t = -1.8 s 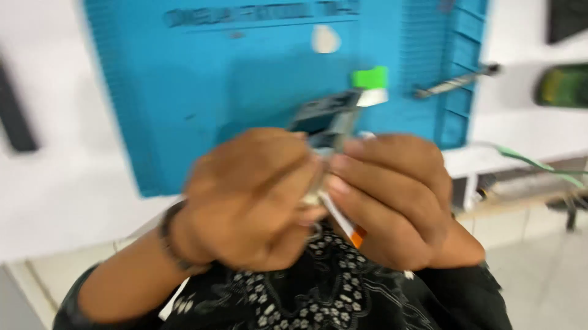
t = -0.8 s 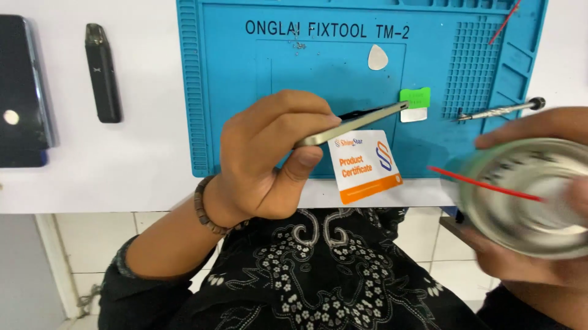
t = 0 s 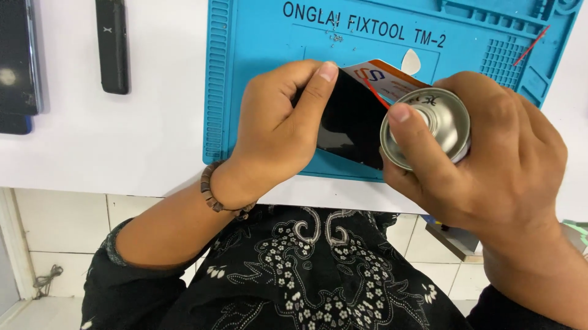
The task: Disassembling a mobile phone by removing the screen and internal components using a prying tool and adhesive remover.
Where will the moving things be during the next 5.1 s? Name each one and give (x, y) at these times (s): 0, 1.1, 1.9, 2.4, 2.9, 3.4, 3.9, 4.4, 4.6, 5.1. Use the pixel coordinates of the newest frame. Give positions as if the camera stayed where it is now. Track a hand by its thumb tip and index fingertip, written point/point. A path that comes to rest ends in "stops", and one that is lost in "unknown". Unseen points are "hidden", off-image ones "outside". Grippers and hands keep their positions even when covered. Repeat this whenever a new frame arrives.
opened smartphone with pale gold frame: (349, 119) (364, 125) (436, 154) (437, 166) (438, 157) (439, 159) (445, 161) (453, 170) (457, 170) (438, 183)
white and orange plastic card: (386, 82) (386, 103) (455, 194) (422, 203) (419, 210) (424, 215) (431, 228) (455, 222) (453, 221) (464, 204)
green spray can with red straw: (425, 130) hidden outside stops
left hand: (329, 67)/(300, 115) (336, 73)/(330, 104) (432, 173)/(413, 144) (423, 192)/(412, 167) (423, 201)/(417, 175) (423, 201)/(418, 176) (431, 200)/(422, 178) (445, 193)/(431, 172) (448, 190)/(430, 170) (445, 193)/(459, 166)

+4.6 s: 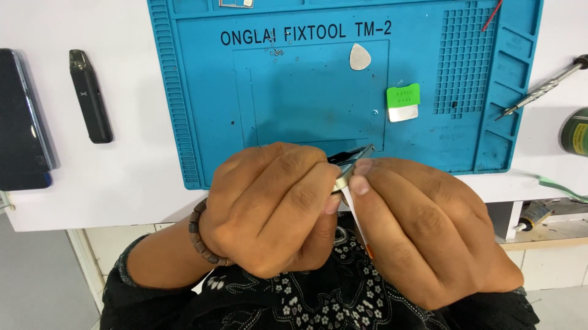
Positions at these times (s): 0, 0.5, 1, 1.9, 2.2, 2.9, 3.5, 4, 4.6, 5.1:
opened smartphone with pale gold frame: (345, 171) (333, 185) (360, 184) (361, 201) (369, 216) (366, 218) (365, 216) (359, 216) (357, 207) (354, 206)
white and orange plastic card: (358, 223) (397, 199) (402, 200) (423, 214) (430, 219) (437, 236) (418, 236) (420, 232) (398, 232) (394, 226)
left hand: (323, 194)/(331, 172) (336, 196)/(357, 164) (351, 197)/(366, 169) (370, 212)/(388, 179) (384, 290)/(397, 186) (354, 291)/(407, 188) (348, 266)/(400, 175) (343, 270)/(392, 176) (340, 250)/(393, 167) (329, 257)/(385, 165)
right hand: (375, 182)/(353, 180) (390, 171)/(387, 166) (403, 175)/(397, 165) (411, 191)/(406, 184) (429, 197)/(436, 199) (439, 198)/(448, 212) (425, 197)/(421, 195) (426, 212)/(427, 197) (401, 214)/(404, 194) (410, 202)/(412, 193)

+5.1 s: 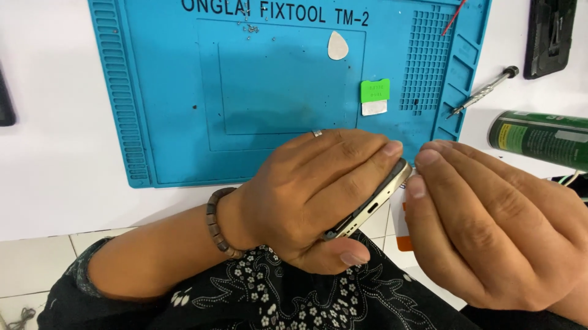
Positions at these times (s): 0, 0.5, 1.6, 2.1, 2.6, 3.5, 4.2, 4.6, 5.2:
opened smartphone with pale gold frame: (372, 202) (372, 207) (376, 205) (371, 205) (375, 218) (372, 214) (373, 217) (373, 209) (386, 209)
white and orange plastic card: (401, 220) (393, 231) (395, 235) (382, 246) (416, 251) (404, 251) (391, 247) (384, 253) (409, 254)
left hand: (356, 260)/(395, 158) (360, 266)/(399, 162) (337, 257)/(402, 158) (337, 261)/(402, 161) (373, 290)/(425, 163) (357, 282)/(413, 159) (358, 279)/(418, 162) (354, 271)/(416, 154) (361, 269)/(432, 158)
right hand: (417, 195)/(416, 186) (409, 201)/(409, 190) (408, 198)/(405, 200) (409, 214)/(393, 213) (430, 229)/(430, 232) (417, 224)/(417, 231) (412, 218)/(407, 237) (393, 229)/(392, 232) (418, 235)/(426, 242)

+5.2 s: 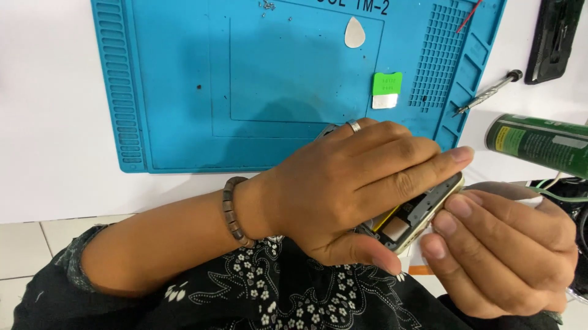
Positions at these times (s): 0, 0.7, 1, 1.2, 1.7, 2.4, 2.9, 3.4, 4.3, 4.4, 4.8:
opened smartphone with pale gold frame: (412, 211) (418, 197) (421, 192) (419, 193) (424, 176) (350, 153) (410, 151) (395, 159) (394, 153) (405, 153) (409, 146)
white and orange plastic card: (417, 255) (415, 233) (411, 231) (400, 231) (413, 225) (413, 93) (452, 212) (416, 217) (436, 203) (447, 201) (448, 198)
green spray can with red straw: (539, 143) (539, 143) (539, 143) (539, 143) (539, 143) (569, 139) (542, 182) (502, 204) hidden hidden hidden
left hand: (387, 272)/(459, 160) (389, 255)/(454, 138) (391, 253)/(456, 140) (387, 250)/(455, 141) (394, 231)/(454, 123) (333, 57)/(400, 76) (365, 175)/(433, 113) (352, 175)/(420, 132) (366, 184)/(417, 116) (386, 183)/(416, 116) (380, 181)/(429, 111)
right hand: (427, 236)/(434, 243) (426, 204)/(428, 214) (420, 210)/(423, 214) (424, 208)/(419, 218) (416, 197)/(421, 198) (472, 198)/(535, 126) (521, 259)/(534, 135) (457, 278)/(468, 197) unknown

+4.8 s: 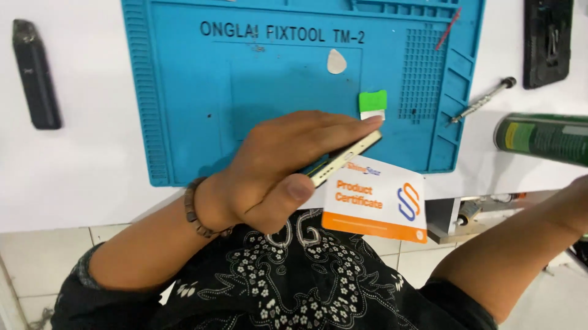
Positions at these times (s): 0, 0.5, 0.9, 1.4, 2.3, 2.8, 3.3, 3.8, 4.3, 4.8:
opened smartphone with pale gold frame: (342, 157) (345, 163) (358, 156) (360, 165) (360, 181) (356, 180) (352, 185) (346, 178) (352, 175) (348, 173)
white and orange plastic card: (375, 199) (373, 203) (376, 195) (385, 199) (371, 222) (385, 218) (368, 225) (362, 222) (383, 214) (367, 211)
left hand: (307, 184)/(369, 127) (311, 192)/(373, 132) (334, 192)/(381, 121) (341, 205)/(383, 123) (336, 223)/(385, 137) (337, 232)/(376, 133) (331, 229)/(380, 140) (327, 223)/(377, 133) (331, 230)/(378, 133) (324, 222)/(376, 130)

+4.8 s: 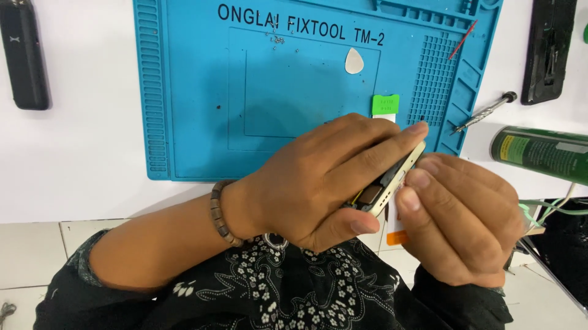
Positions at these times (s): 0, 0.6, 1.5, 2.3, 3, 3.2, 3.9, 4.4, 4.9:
opened smartphone with pale gold frame: (390, 180) (387, 180) (384, 180) (388, 198) (389, 183) (391, 163) (385, 141) (387, 187) (389, 192)
white and orange plastic card: (396, 218) (394, 213) (394, 211) (398, 225) (402, 214) (408, 195) (403, 173) (395, 220) (412, 233)
left hand: (365, 230)/(417, 137) (362, 234)/(410, 135) (357, 230)/(408, 134) (360, 254)/(414, 157) (359, 229)/(415, 141) (362, 204)/(414, 124) (363, 171)/(401, 110) (369, 240)/(415, 143) (383, 251)/(419, 143)
right hand: (405, 196)/(408, 199) (404, 181)/(408, 190) (402, 179)/(402, 184) (406, 198)/(413, 205) (404, 176)/(411, 190) (411, 160)/(412, 166) (405, 140)/(405, 145) (397, 194)/(403, 196) (413, 209)/(418, 203)

